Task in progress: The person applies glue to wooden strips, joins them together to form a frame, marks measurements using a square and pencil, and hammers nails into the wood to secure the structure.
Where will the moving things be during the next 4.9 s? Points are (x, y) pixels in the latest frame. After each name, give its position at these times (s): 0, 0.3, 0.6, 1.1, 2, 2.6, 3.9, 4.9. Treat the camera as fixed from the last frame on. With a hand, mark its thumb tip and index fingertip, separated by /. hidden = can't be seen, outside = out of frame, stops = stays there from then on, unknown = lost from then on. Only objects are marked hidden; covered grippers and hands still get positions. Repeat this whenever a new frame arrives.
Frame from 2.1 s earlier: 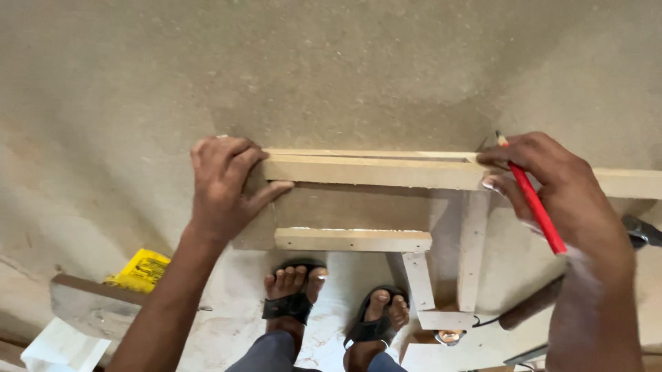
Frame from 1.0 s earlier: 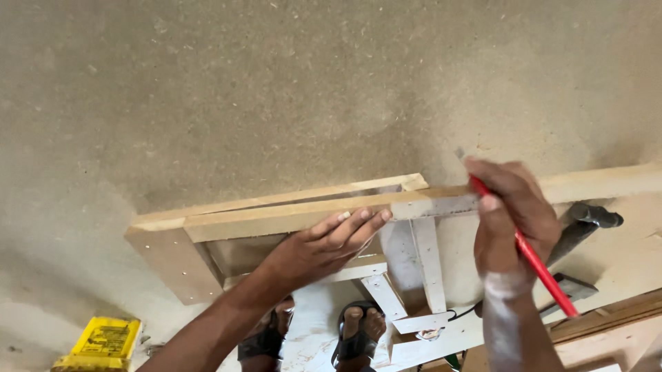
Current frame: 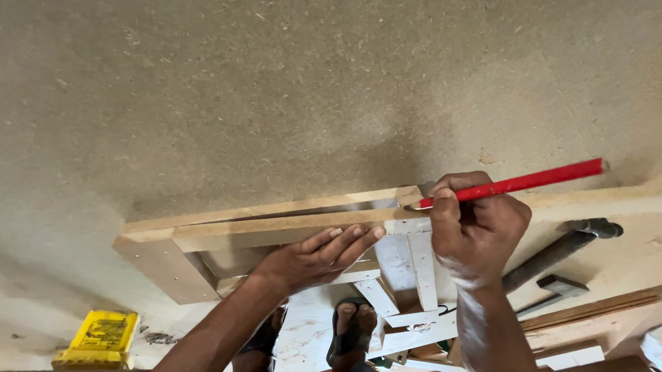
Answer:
red pencil: (512, 185) (505, 181) (499, 181) (497, 186) (503, 201) (468, 251) (450, 327) outside
pale wooden strip: (414, 220) (410, 220) (409, 220) (407, 220) (405, 223) (415, 205) outside (512, 266)
black metal try square: (561, 290) (561, 290) (561, 290) (561, 290) (561, 290) (561, 290) (561, 290) (493, 371)
left hand: (359, 250)/(379, 233) (360, 249)/(379, 232) (359, 250)/(378, 233) (358, 249)/(378, 233) (358, 249)/(378, 233) (340, 232)/(367, 228) outside (504, 246)/(537, 254)
right hand: (448, 191)/(439, 189) (441, 188)/(434, 188) (436, 187)/(431, 186) (438, 189)/(430, 187) (439, 192)/(430, 192) (451, 180)/(441, 165) (444, 274)/(464, 279) (414, 307)/(411, 307)

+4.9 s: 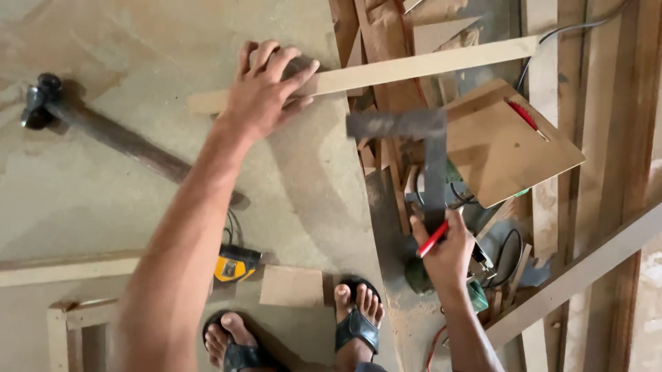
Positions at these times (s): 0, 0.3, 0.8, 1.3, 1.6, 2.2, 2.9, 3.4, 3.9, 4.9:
red pencil: (434, 237) (393, 155) (366, 156) (313, 170) stops
pale wooden strip: (364, 75) (373, 78) (390, 60) (376, 47) (377, 53) (385, 37) (317, 67) (310, 68) (313, 66) (316, 67)
black metal try square: (434, 139) (386, 69) (350, 71) (341, 71) (343, 76) (354, 62) (350, 75) (349, 77) (352, 78) (355, 80)
green circular saw with wooden base: (507, 147) (507, 147) (507, 147) (507, 147) (483, 139) (507, 110) (442, 60) (424, 70) (431, 72) (433, 74)
left hand: (309, 107)/(314, 66) (319, 102)/(296, 29) (319, 90)/(301, 33) (310, 77)/(284, 22) (312, 81)/(288, 27) (324, 63)/(302, 9) (324, 80)/(299, 32) (322, 79)/(299, 26) (325, 79)/(302, 23) (330, 79)/(308, 22)
right hand: (413, 219)/(429, 219) (371, 144)/(388, 141) (345, 154)/(371, 123) (472, 195)/(485, 181) (504, 173)/(492, 163) (515, 122)/(523, 110) (444, 89)/(444, 83) (437, 74)/(434, 83) (441, 70)/(439, 79) (444, 73)/(443, 85)

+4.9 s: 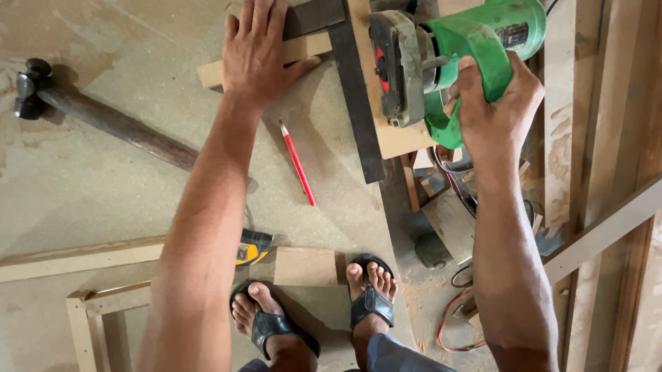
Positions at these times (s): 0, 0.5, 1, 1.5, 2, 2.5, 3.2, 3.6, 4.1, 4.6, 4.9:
pale wooden strip: (300, 50) (301, 50) (302, 56) (279, 63) (267, 70) (294, 81) outside outside outside outside (58, 369)
black metal try square: (349, 64) (350, 63) (350, 72) (339, 79) (182, 56) stops
green circular saw with wooden base: (447, 67) (446, 63) (447, 46) (455, 122) (533, 136) (544, 121) (544, 121) (544, 121) hidden hidden hidden
left hand: (319, 63)/outside (315, 69)/(283, 2) (317, 76)/(286, 6) (303, 79)/(273, 10) (232, 109)/(195, 48) (258, 108)/(241, 76) outside outside outside outside outside
right hand: (465, 58)/(463, 73) (466, 58)/(462, 68) (469, 35)/(465, 39) (524, 114)/(505, 117) (558, 171)/(548, 155) (410, 187)/(434, 152) (128, 245)/(96, 196) outside (52, 371)/(22, 370) (72, 341)/(51, 342) (61, 343)/(36, 336)

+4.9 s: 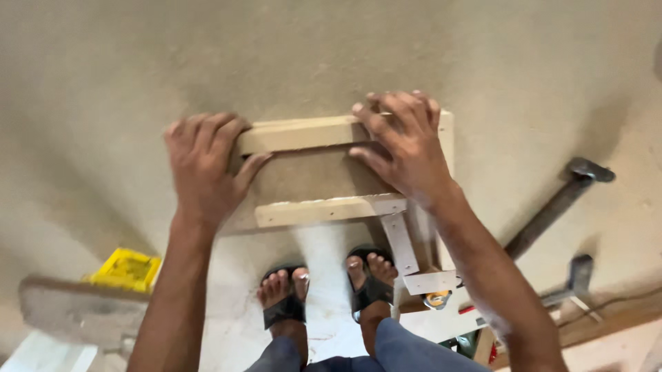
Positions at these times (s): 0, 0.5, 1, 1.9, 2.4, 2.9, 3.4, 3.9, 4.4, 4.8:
pale wooden strip: (316, 133) (330, 134) (329, 135) (329, 137) (327, 134) (326, 133) (328, 136) (329, 130) (331, 141) (333, 143)
left hand: (270, 157)/(246, 126) (266, 157)/(243, 129) (270, 159)/(245, 131) (270, 158)/(244, 134) (270, 153)/(245, 129) (267, 156)/(242, 132) (247, 145)/(237, 134) (245, 141)/(233, 130) (246, 154)/(234, 141) (247, 157)/(231, 148)
right hand: (362, 145)/(371, 108) (418, 119)/(419, 111) (413, 118)/(414, 111) (413, 123)/(413, 117) (413, 121)/(411, 114) (415, 120)/(412, 111) (425, 119)/(417, 103) (403, 136)/(424, 98) (414, 131)/(426, 104) (417, 136)/(421, 118)

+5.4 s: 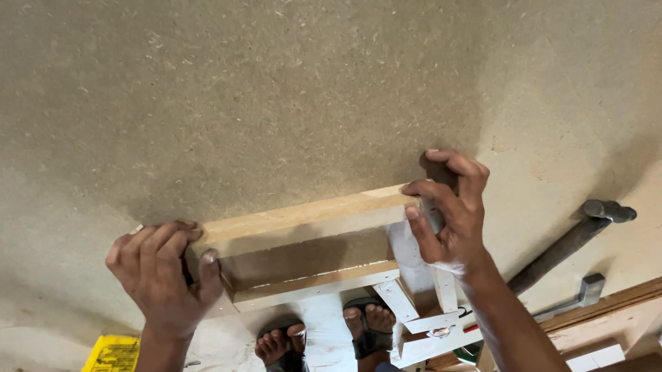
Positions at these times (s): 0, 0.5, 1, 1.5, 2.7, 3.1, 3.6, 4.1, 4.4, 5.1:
pale wooden strip: (308, 224) (307, 222) (308, 223) (311, 326) (552, 359) outside outside outside outside outside
L-shaped wooden frame: (359, 275) (359, 275) (359, 275) (359, 275) (446, 138) (405, 223) (341, 231) (326, 215) (265, 181) (265, 181)
yellow and black tape measure: (426, 333) (426, 333) (426, 333) (426, 333) (426, 333) (426, 333) (426, 333) (426, 333) (426, 333) (505, 347)
left hand: (209, 248)/(190, 237) (209, 248)/(195, 233) (210, 237)/(195, 225) (208, 237)/(192, 226) (227, 329)/(210, 328) (313, 297)/(300, 283) (219, 275)/(151, 269) (271, 271)/(205, 278) (360, 311)/(361, 311) (453, 352)/(453, 343)
right hand: (407, 207)/(408, 192) (400, 203)/(409, 177) (397, 196)/(403, 173) (405, 195)/(411, 168) (462, 158)/(510, 140) (398, 208)/(428, 194) (299, 262)/(312, 230) (507, 194)/(556, 184) (528, 273)/(552, 265) (478, 299)/(516, 312)

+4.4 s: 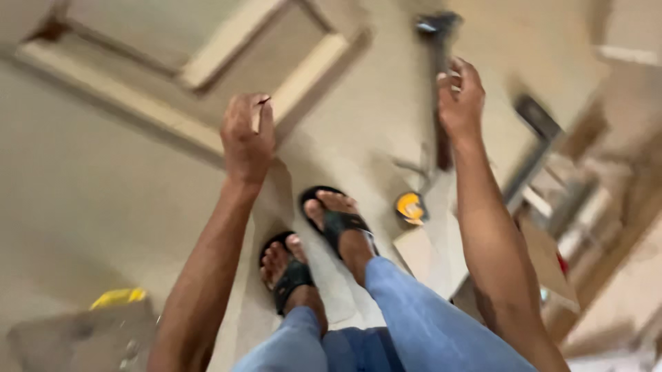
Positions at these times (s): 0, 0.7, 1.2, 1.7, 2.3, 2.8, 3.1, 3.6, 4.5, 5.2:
pale wooden strip: (305, 81) (305, 81) (305, 81) (305, 81) (274, 74) (285, 80) (208, 161) (195, 227) stops
L-shaped wooden frame: (207, 74) (207, 74) (207, 74) (207, 74) (207, 74) (215, 54) (157, 110) stops
yellow and black tape measure: (411, 208) (480, 137) (408, 182) stops
ball-peen hammer: (441, 88) (441, 88) (441, 88) (441, 88) (441, 88) (441, 88) (441, 88) (441, 88) (258, 165) (199, 198)
stained brown square board: (83, 343) (83, 343) (83, 343) (83, 343) (47, 254) (99, 303) stops
left hand: (267, 103)/(263, 97) (369, 109)/(368, 106) (238, 197)/(233, 201) (139, 312)/(140, 289) (62, 275)/(68, 251) (231, 133)/(193, 118) (224, 225)/(189, 222) (182, 358)/(171, 360) (169, 299)/(162, 297) (131, 223)/(128, 224)
right hand: (446, 80)/(456, 62) (447, 143)/(479, 123) (340, 80)/(336, 52) (253, 127)/(240, 106) (314, 76)/(295, 32) (291, 83)/(279, 73) (225, 170)/(222, 155) (253, 156)/(247, 134) (300, 152)/(268, 120) (216, 200)/(210, 183)

